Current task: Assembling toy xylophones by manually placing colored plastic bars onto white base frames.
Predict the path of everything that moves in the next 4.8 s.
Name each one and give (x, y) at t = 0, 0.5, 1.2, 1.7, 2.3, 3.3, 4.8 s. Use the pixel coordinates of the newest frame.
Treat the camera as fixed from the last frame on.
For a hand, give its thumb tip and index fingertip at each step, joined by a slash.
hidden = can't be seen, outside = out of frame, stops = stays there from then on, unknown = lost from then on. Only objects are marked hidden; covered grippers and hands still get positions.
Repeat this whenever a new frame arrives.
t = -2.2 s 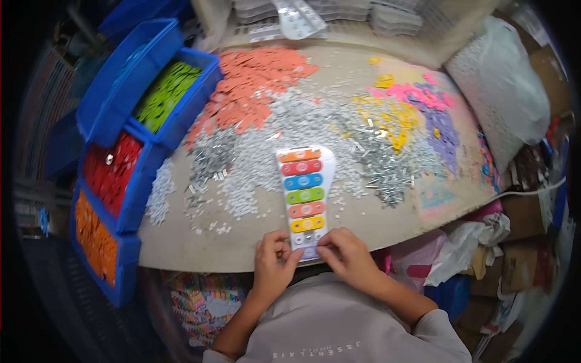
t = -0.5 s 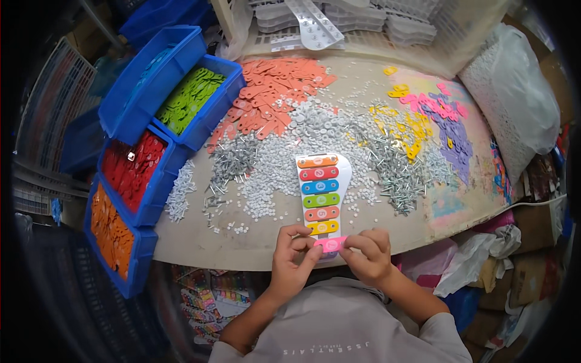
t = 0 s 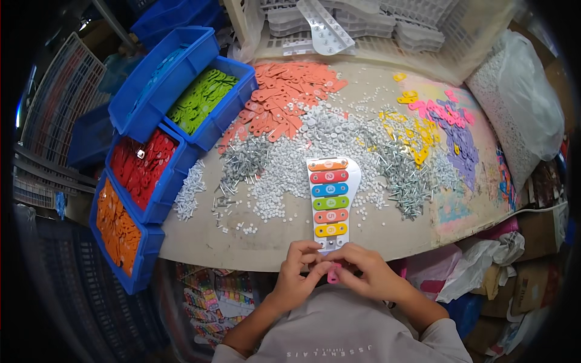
pink xylophone bar: (333, 274) (330, 240) stops
left hand: (327, 264)/(316, 246) (313, 238)/(302, 221) (302, 236)/(293, 221) (194, 204)/(192, 203) (260, 211)/(262, 209) (315, 162)/(316, 163) (201, 181)/(199, 179)
right hand: (339, 268)/(331, 258) (343, 238)/(345, 236) (356, 235)/(365, 241) (367, 231)/(369, 237) (440, 190)/(440, 189) (351, 163)/(353, 161) (451, 183)/(453, 178)

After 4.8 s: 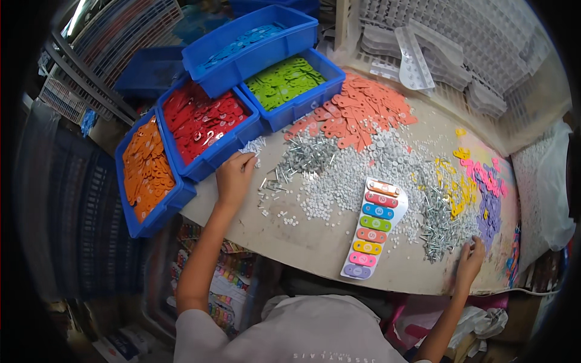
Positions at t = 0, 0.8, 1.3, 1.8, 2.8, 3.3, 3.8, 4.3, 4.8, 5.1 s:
left hand: (255, 158)/(253, 155) (324, 203)/(327, 198) (364, 195)/(366, 195) (369, 195)/(361, 186) (373, 195)/(365, 186) (258, 163)/(256, 160) (288, 180)/(290, 179) (360, 204)/(363, 204) (368, 208)/(367, 208) (368, 208)/(367, 209)
right hand: (470, 243)/(473, 239) (469, 240)/(469, 238) (402, 204)/(405, 202) (394, 202)/(405, 198) (394, 200)/(401, 195) (466, 245)/(470, 240) (469, 247)/(471, 241) (463, 233)/(464, 228) (396, 227)/(393, 224) (394, 224)/(393, 223)

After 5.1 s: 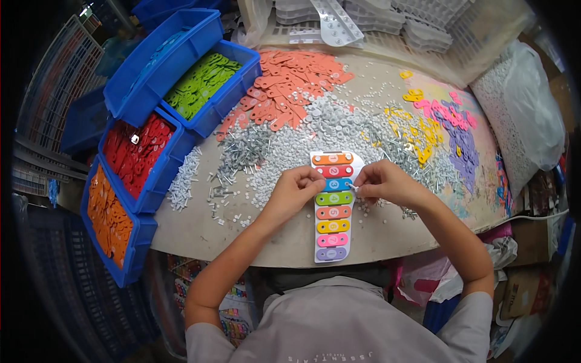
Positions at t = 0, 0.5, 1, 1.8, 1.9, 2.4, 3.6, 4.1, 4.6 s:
left hand: (324, 183)/(324, 184) (325, 183)/(324, 184) (324, 181)/(319, 179) (335, 178)/(320, 166) (336, 180)/(321, 167) (286, 162)/(281, 156) (274, 190)/(275, 185) (322, 198)/(324, 196) (332, 195)/(325, 186)
right hand: (359, 191)/(357, 189) (357, 188)/(356, 188) (365, 176)/(367, 177) (351, 184)/(363, 159) (352, 184)/(362, 159) (378, 168)/(379, 158) (352, 195)/(360, 191) (350, 198)/(357, 205) (351, 197)/(352, 200)

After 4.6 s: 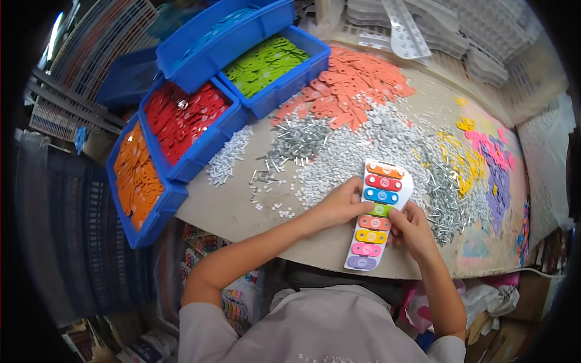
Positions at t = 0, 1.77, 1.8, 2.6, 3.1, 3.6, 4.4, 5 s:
left hand: (373, 204)/(367, 194) (350, 220)/(352, 217) (353, 220)/(356, 217) (365, 216)/(357, 198) (376, 222)/(366, 200) (373, 220)/(367, 197) (237, 146)/(234, 146) (259, 158)/(258, 156)
right hand: (390, 211)/(389, 213) (483, 218)/(486, 217) (483, 218)/(486, 217) (385, 226)/(393, 224) (383, 225)/(385, 235) (387, 221)/(385, 233) (480, 231)/(481, 230) (480, 223)/(482, 221)

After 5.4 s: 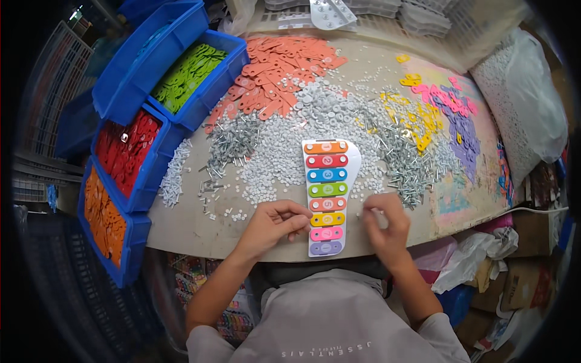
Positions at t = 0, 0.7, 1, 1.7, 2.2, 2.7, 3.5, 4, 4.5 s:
left hand: (304, 219)/(308, 216) (320, 219)/(309, 201) (328, 220)/(314, 192) (315, 212)/(308, 191) (185, 170)/(183, 167) (256, 219)/(262, 213) (312, 239)/(316, 235) (327, 234)/(321, 209) (317, 228)/(312, 206)
right hand: (373, 208)/(373, 202) (346, 221)/(352, 215) (345, 219)/(349, 214) (350, 216)/(351, 213) (411, 190)/(413, 189) (446, 177)/(447, 177) (342, 236)/(347, 237) (340, 234)/(339, 240) (349, 226)/(351, 233)

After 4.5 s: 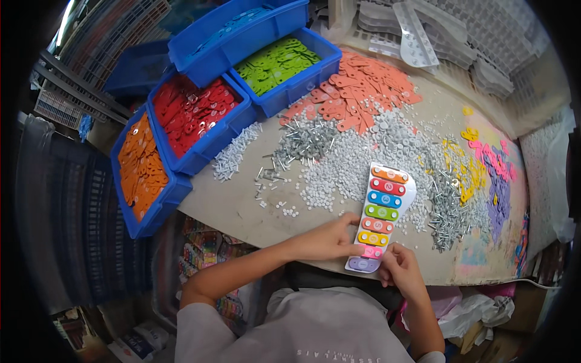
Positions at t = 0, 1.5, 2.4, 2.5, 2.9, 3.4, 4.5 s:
white toy xylophone base with colored bars: (381, 217) (381, 217) (382, 217) (387, 215) (388, 214) (238, 252) (231, 320)
left hand: (358, 245)/(358, 223) (341, 260)/(345, 252) (362, 266)/(356, 232) (365, 264)/(360, 231) (365, 260)/(361, 230) (257, 277)/(232, 248) (239, 331)/(226, 331)
right hand: (385, 251)/(383, 259) (452, 250)/(452, 250) (374, 267)/(382, 262) (376, 265)/(379, 259) (377, 263)/(377, 256) (316, 277)/(312, 268) (361, 215)/(363, 213)

